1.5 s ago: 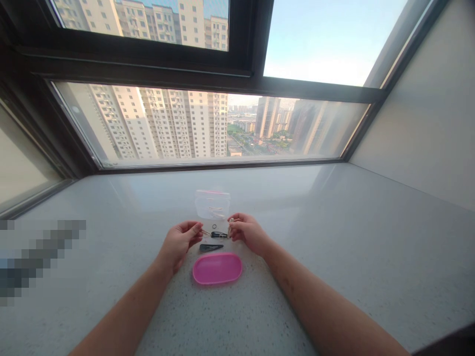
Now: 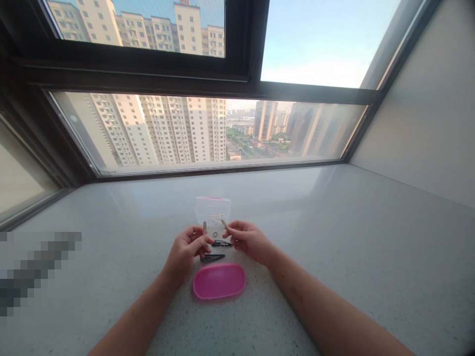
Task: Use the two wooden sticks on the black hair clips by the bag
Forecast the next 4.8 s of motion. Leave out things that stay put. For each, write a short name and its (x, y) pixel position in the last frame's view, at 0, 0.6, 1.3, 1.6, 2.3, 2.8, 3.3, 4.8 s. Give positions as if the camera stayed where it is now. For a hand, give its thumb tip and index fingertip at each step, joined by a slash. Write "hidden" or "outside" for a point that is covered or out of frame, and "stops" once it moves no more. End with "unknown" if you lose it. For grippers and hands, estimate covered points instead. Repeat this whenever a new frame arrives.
right hand: (232, 230)/(229, 230) (229, 233)/(226, 234) (228, 237)/(231, 241) (227, 238)/(224, 241) (229, 233)/(224, 239) (229, 238)/(223, 239) (231, 238)/(223, 241) (230, 242)/(223, 241)

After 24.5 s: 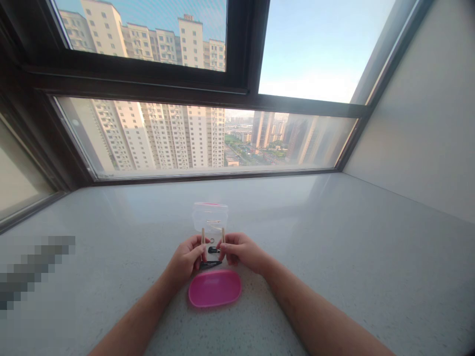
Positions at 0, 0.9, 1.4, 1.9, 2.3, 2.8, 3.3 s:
left hand: (207, 246)/(210, 243) (209, 245)/(210, 243) (208, 245)/(210, 243) (209, 245)/(212, 243) (207, 243)/(210, 234) (208, 244)/(208, 227) (208, 245)/(207, 225)
right hand: (221, 247)/(218, 249) (221, 246)/(218, 247) (221, 246)/(218, 246) (221, 247)/(218, 246) (221, 244)/(217, 243) (221, 248)/(218, 226) (220, 248)/(216, 230)

